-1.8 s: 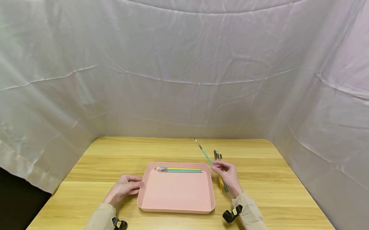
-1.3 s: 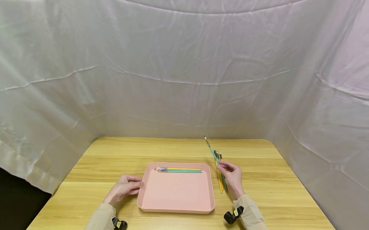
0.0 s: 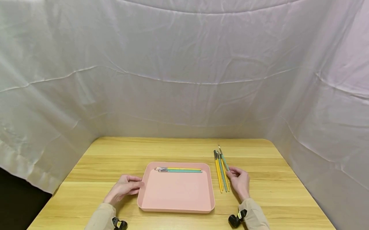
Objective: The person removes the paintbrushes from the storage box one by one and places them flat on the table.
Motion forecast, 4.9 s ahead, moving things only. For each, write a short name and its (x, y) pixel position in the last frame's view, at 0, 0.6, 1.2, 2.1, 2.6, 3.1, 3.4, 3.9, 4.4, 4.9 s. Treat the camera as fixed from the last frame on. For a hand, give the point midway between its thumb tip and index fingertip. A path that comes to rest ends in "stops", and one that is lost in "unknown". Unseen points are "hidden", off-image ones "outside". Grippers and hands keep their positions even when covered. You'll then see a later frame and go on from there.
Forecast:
right hand: (229, 170) (230, 171) (230, 173) (228, 174) (228, 173) (228, 171) (223, 168) (212, 165) (201, 165) (191, 166)

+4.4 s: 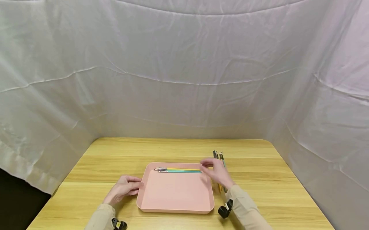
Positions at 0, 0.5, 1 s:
right hand: (200, 165) (190, 166) unknown

